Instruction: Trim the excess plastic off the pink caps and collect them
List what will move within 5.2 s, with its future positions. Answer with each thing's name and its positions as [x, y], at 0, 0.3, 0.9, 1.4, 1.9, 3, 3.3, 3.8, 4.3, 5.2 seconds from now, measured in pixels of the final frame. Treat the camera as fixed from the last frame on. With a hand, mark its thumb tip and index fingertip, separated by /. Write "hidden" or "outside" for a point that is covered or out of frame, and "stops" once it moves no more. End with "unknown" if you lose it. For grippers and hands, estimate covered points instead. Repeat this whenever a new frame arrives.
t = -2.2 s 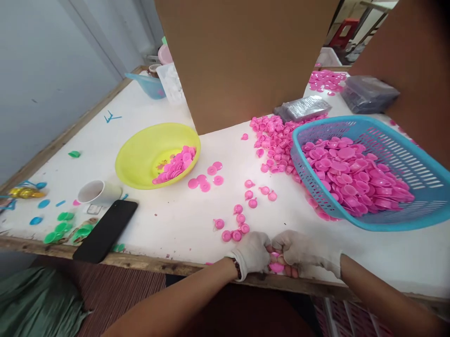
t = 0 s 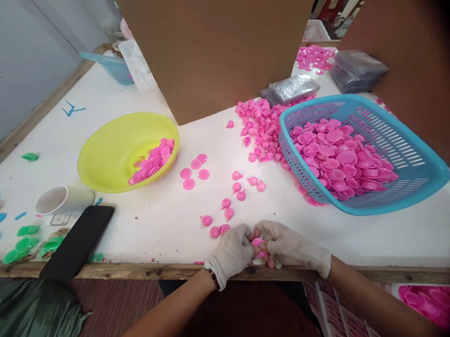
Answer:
small pink cap with stem: [261, 254] [260, 253] [263, 251] [263, 251] [282, 204] hidden hidden hidden hidden hidden
flat pink disc: [257, 243] [258, 243] [257, 244] [258, 244] [287, 206] hidden hidden hidden hidden hidden
small pink cap with stem: [229, 213] [229, 213] [229, 213] [229, 213] [228, 213] [264, 247] [262, 250] [262, 251] hidden hidden
flat pink disc: [188, 184] [188, 184] [188, 184] [188, 184] [188, 184] [260, 242] [259, 242] [259, 242] hidden hidden
small pink cap with stem: [241, 196] [241, 196] [241, 196] [241, 196] [241, 196] [241, 196] [241, 196] [241, 196] [240, 195] [262, 243]
flat pink disc: [203, 174] [203, 174] [203, 174] [203, 174] [203, 174] [203, 174] [203, 174] [203, 174] [201, 176] [260, 234]
left hand: [253, 250]/[253, 245] [256, 247]/[254, 244] [252, 245]/[252, 246] [256, 244]/[253, 242] [220, 211]/[222, 206] [252, 247]/[257, 243] [258, 248]/[257, 243] [255, 244]/[254, 237] [202, 180]/[201, 179] [257, 235]/[257, 235]
right hand: [260, 251]/[255, 239] [259, 248]/[259, 244] [257, 243]/[256, 241] [255, 241]/[258, 239] [291, 216]/[287, 210] [267, 245]/[271, 253] [258, 244]/[260, 244] [259, 243]/[259, 243] [252, 211]/[243, 194] [268, 242]/[266, 241]

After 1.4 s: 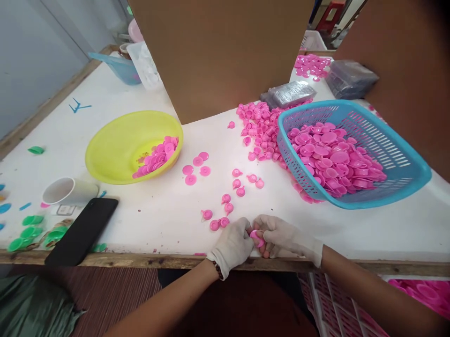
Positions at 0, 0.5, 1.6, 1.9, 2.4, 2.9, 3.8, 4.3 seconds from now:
small pink cap with stem: [260, 242] [278, 197] hidden hidden hidden hidden hidden hidden
flat pink disc: [255, 236] [283, 201] hidden hidden hidden hidden hidden hidden
small pink cap with stem: [229, 208] [227, 208] [261, 240] [259, 243] [259, 244] hidden hidden hidden
flat pink disc: [191, 180] [191, 180] [257, 234] [256, 235] [256, 235] hidden hidden hidden
small pink cap with stem: [240, 191] [240, 191] [240, 191] [240, 191] [240, 191] [239, 190] [259, 235] [258, 236]
flat pink disc: [205, 170] [205, 170] [205, 170] [205, 170] [205, 170] [202, 173] [258, 227] [257, 228]
left hand: [253, 236]/[250, 235] [220, 204]/[222, 199] [250, 237]/[254, 234] [255, 239]/[254, 235] [252, 236]/[251, 230] [203, 175]/[201, 175] [254, 228]/[254, 227] [257, 229]/[255, 228]
right hand: [253, 233]/[255, 232] [286, 208]/[283, 203] [264, 235]/[267, 243] [255, 235]/[257, 236] [256, 235]/[256, 235] [250, 205]/[241, 190] [264, 234]/[263, 233] [259, 236]/[256, 229]

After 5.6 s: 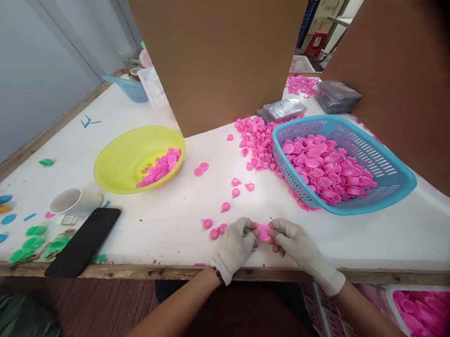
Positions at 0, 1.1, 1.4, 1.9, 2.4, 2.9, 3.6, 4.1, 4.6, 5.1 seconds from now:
small pink cap with stem: [236, 193] [236, 193] [236, 199] [259, 243] [266, 248] [265, 247] hidden hidden hidden hidden
flat pink disc: [198, 171] [198, 172] [215, 196] [259, 258] [263, 240] [263, 239] hidden hidden hidden hidden
small pink cap with stem: [250, 187] [250, 187] [250, 187] [250, 187] [250, 187] [250, 187] [250, 187] [250, 224] [261, 236] [260, 236]
flat pink disc: [204, 167] [204, 167] [204, 167] [204, 167] [204, 167] [204, 167] [204, 166] [196, 194] [259, 227] [257, 228]
left hand: [258, 234]/[259, 233] [199, 177]/[204, 175] [194, 185]/[198, 186] [256, 253]/[258, 260] [262, 241]/[261, 241] [261, 246]/[261, 243] [203, 178]/[210, 170] [194, 195]/[196, 193] [256, 232]/[257, 233] [258, 229]/[256, 226]
right hand: [269, 236]/[270, 240] [267, 206]/[261, 188] [249, 211]/[238, 199] [268, 254]/[268, 264] [269, 245]/[265, 243] [265, 244]/[266, 244] [289, 195]/[286, 180] [265, 244]/[248, 231] [261, 232]/[263, 235] [255, 231]/[255, 227]

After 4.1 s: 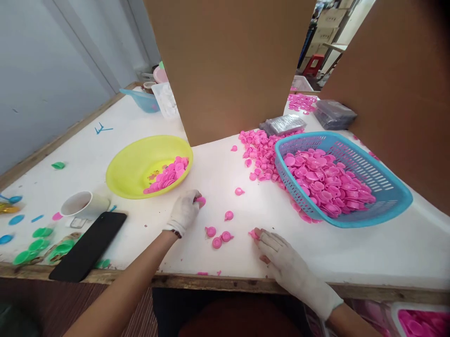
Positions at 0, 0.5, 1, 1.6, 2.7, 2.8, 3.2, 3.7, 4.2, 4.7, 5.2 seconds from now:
small pink cap with stem: [254, 233] [265, 245] [263, 245] hidden hidden hidden hidden hidden hidden hidden hidden
flat pink disc: [201, 200] [263, 237] [261, 237] hidden hidden hidden hidden hidden hidden hidden hidden
small pink cap with stem: [229, 215] [229, 215] [229, 215] [229, 215] [256, 237] [256, 236] [256, 238] [257, 238] [262, 240] [262, 254] [263, 252]
handful of pink discs: hidden hidden hidden [168, 173] [155, 147] [154, 145] [218, 201] [205, 209] [196, 209] stops
flat pink disc: hidden hidden hidden hidden hidden hidden hidden hidden [266, 235] [263, 247] [264, 250]
left hand: [200, 201]/[203, 200] [260, 241]/[261, 242] [262, 238]/[259, 236] [168, 177]/[170, 172] unknown
right hand: [269, 253]/[252, 239] [266, 241]/[267, 245] [260, 240]/[260, 236] [270, 219]/[262, 203] [273, 248]/[256, 232] [274, 248]/[257, 233] [272, 250]/[256, 235] [273, 249]/[257, 231] [271, 237]/[268, 241] [263, 253]/[262, 245] [260, 246]/[260, 245]

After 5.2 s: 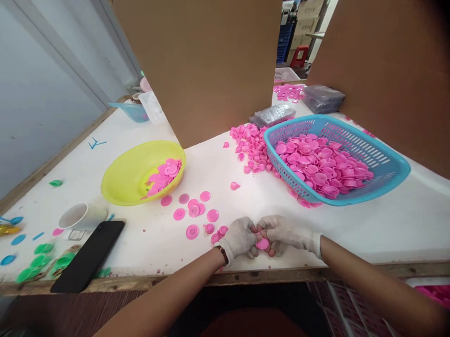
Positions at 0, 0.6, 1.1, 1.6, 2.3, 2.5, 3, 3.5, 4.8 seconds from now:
small pink cap with stem: [224, 230] [224, 230] [236, 234] [251, 243] [255, 251] [255, 251] [255, 252] [255, 254] hidden
flat pink disc: hidden [201, 240] [201, 240] [216, 236] [250, 236] [246, 224] [238, 232] [230, 278] hidden
left hand: [261, 238]/[258, 234] [199, 215]/[202, 217] [232, 234]/[228, 236] [246, 249]/[248, 249] [259, 244]/[250, 243] [259, 244]/[252, 241] [256, 250]/[250, 245] [254, 251]/[249, 242] [205, 231]/[210, 233]
right hand: [257, 238]/[258, 238] [251, 212]/[244, 206] [246, 220]/[242, 221] [229, 218]/[218, 217] [249, 242]/[252, 243] [250, 245]/[251, 243] [249, 244]/[253, 245] [248, 250]/[251, 249] [206, 204]/[201, 200]

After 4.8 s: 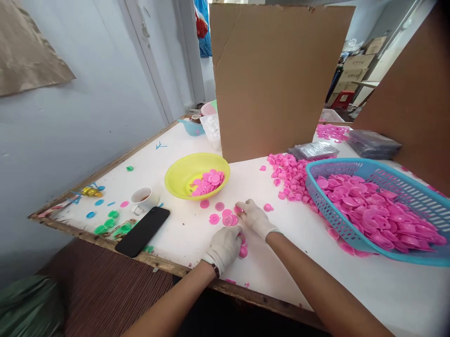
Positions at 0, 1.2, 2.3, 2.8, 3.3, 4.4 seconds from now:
small pink cap with stem: [241, 239] [261, 243] [306, 196] hidden hidden hidden
flat pink disc: [238, 210] [260, 237] [310, 196] hidden hidden hidden
small pink cap with stem: [243, 252] [243, 252] [243, 252] [250, 251] [254, 250] [255, 254]
flat pink disc: [227, 220] [227, 220] [227, 220] [230, 222] [252, 245] [254, 248]
left hand: [238, 237]/[242, 241] [261, 235]/[258, 238] [252, 248]/[250, 241] [251, 253]/[252, 252] [255, 244]/[250, 247] [253, 246]/[251, 244]
right hand: [241, 212]/[236, 208] [259, 234]/[262, 236] [300, 211]/[296, 207] [235, 224]/[229, 226] [258, 244]/[259, 251] [251, 246]/[256, 249]

